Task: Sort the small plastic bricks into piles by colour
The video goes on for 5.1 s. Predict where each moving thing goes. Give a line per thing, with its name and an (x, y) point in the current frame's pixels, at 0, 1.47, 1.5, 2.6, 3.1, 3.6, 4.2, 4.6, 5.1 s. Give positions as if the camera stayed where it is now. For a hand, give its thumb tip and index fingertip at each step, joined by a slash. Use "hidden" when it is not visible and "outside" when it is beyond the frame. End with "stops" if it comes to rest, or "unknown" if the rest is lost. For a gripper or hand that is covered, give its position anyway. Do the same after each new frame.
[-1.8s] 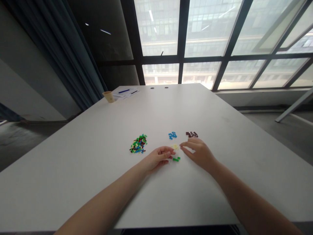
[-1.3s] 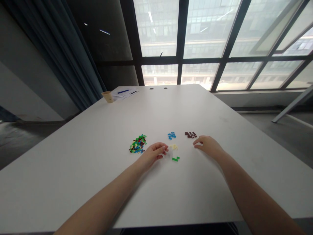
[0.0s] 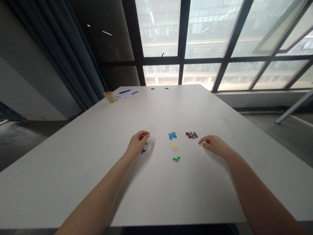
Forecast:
tiny green brick: hidden hidden hidden hidden hidden (168, 150) (173, 153) (179, 156) (180, 161)
left hand: (150, 136)/(150, 135) (148, 136)/(149, 136) (148, 136)/(149, 137) (144, 141)/(146, 142) (149, 139)/(151, 139) (167, 152)/(168, 147) (170, 155)/(171, 150) (166, 150)/(167, 145) (150, 138)/(152, 133)
right hand: (204, 145)/(199, 144) (203, 148)/(198, 147) (203, 148)/(197, 148) (198, 143)/(200, 148) (195, 144)/(197, 148) (187, 149)/(189, 154) (178, 157)/(176, 155) (182, 156)/(179, 158) (189, 148)/(190, 152)

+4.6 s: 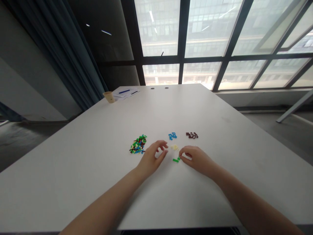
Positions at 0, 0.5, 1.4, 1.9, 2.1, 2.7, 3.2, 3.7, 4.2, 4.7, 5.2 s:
small green brick: hidden hidden hidden hidden hidden hidden (166, 150) (173, 157) (176, 163) stops
left hand: (166, 151)/(167, 146) (150, 138)/(152, 134) (145, 140)/(146, 142) (145, 141)/(145, 143) (144, 141)/(144, 143) (148, 137)/(148, 138) (166, 149)/(166, 147) (173, 157)/(174, 154) (166, 149)/(166, 146) (137, 130)/(138, 129) (145, 139)/(146, 140)
right hand: (183, 157)/(180, 159) (190, 149)/(191, 153) (191, 149)/(193, 153) (191, 149)/(193, 153) (191, 149)/(193, 154) (191, 150)/(193, 154) (188, 149)/(189, 153) (176, 160)/(172, 157) (177, 165)/(176, 166) (188, 146)/(185, 147) (186, 149)/(184, 151)

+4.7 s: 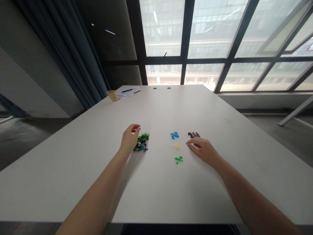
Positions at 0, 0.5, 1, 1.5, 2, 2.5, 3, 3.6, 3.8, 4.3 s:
small brown brick: hidden hidden hidden (174, 152) (175, 154) (177, 153) (200, 135) stops
left hand: (140, 128)/(141, 127) (147, 138)/(148, 138) (155, 138)/(156, 138) (171, 151)/(172, 152) (174, 153)/(175, 156) (175, 155)/(177, 156) (173, 152)/(174, 153) (145, 136)/(148, 136) (150, 139)/(152, 138) (156, 140)/(157, 139)
right hand: (189, 145)/(186, 146) (188, 147)/(185, 149) (187, 148)/(184, 151) (185, 150)/(183, 152) (180, 155)/(176, 150) (180, 154)/(176, 153) (202, 135)/(201, 135) (202, 132)/(209, 140) (201, 133)/(208, 141) (197, 136)/(202, 143)

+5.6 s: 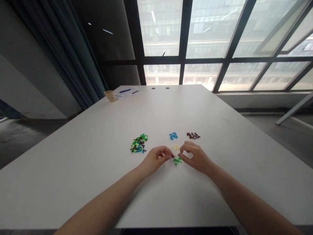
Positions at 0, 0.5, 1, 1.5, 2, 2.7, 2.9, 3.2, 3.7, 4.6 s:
small brown brick: (173, 157) (174, 155) (189, 137) (190, 137) hidden hidden hidden hidden hidden hidden
long green brick: hidden hidden hidden hidden hidden (145, 137) (156, 140) (170, 150) (171, 151) (170, 162)
left hand: (172, 156)/(173, 157) (173, 157)/(173, 157) (174, 159)/(177, 156) (173, 157)/(175, 156) (143, 138)/(145, 138) (147, 139)/(149, 139) (155, 140)/(158, 140) (169, 152)/(171, 149) (171, 155)/(170, 153) (169, 163)/(170, 163)
right hand: (180, 154)/(183, 156) (177, 157)/(176, 157) (189, 137)/(189, 139) (192, 135)/(190, 136) (199, 137)/(206, 143) (195, 139)/(202, 145) (194, 140)/(201, 145) (189, 145)/(197, 150) (188, 146)/(196, 151) (186, 149)/(194, 153)

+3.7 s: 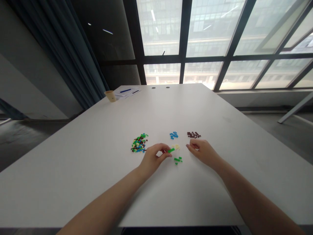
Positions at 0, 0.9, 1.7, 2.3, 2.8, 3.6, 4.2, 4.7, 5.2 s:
long green brick: (172, 150) (171, 161) (174, 154) (177, 157) (181, 166) stops
green rectangular brick: hidden hidden hidden hidden hidden hidden (140, 137) (158, 140) (169, 151)
left hand: (172, 154)/(170, 152) (169, 162)/(170, 162) (171, 157)/(171, 148) (171, 154)/(171, 146) (166, 147)/(168, 142) (142, 137)/(143, 134) (144, 134)/(145, 135) (157, 139)/(156, 139) (168, 153)/(170, 149)
right hand: (189, 145)/(197, 150) (187, 148)/(195, 152) (185, 149)/(189, 153) (181, 157)/(179, 158) (186, 162)/(184, 164) (188, 153)/(194, 157) stops

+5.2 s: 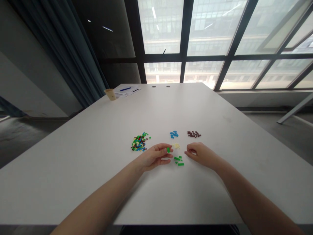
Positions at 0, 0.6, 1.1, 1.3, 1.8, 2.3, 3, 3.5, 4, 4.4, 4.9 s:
green rectangular brick: (169, 150) (172, 155) (181, 154) (184, 158) stops
green square brick: (150, 138) (150, 138) (150, 138) (150, 138) (150, 138) (149, 138) (165, 145) (168, 152) stops
left hand: (168, 152)/(170, 147) (172, 155)/(174, 151) (170, 149)/(170, 146) (167, 146)/(167, 144) (148, 133)/(149, 131) (149, 139)/(150, 139) (165, 147)/(167, 145) (167, 151)/(170, 151) (168, 150)/(171, 155) (168, 149)/(171, 157) (170, 151)/(172, 156)
right hand: (186, 152)/(193, 157) (177, 159)/(173, 154) (183, 157)/(180, 155) (186, 160)/(183, 160) (190, 150)/(188, 152) (189, 150)/(187, 153) (188, 150)/(186, 153) (188, 150)/(186, 154) (187, 151)/(186, 154) (187, 151)/(186, 154) (186, 150)/(184, 152)

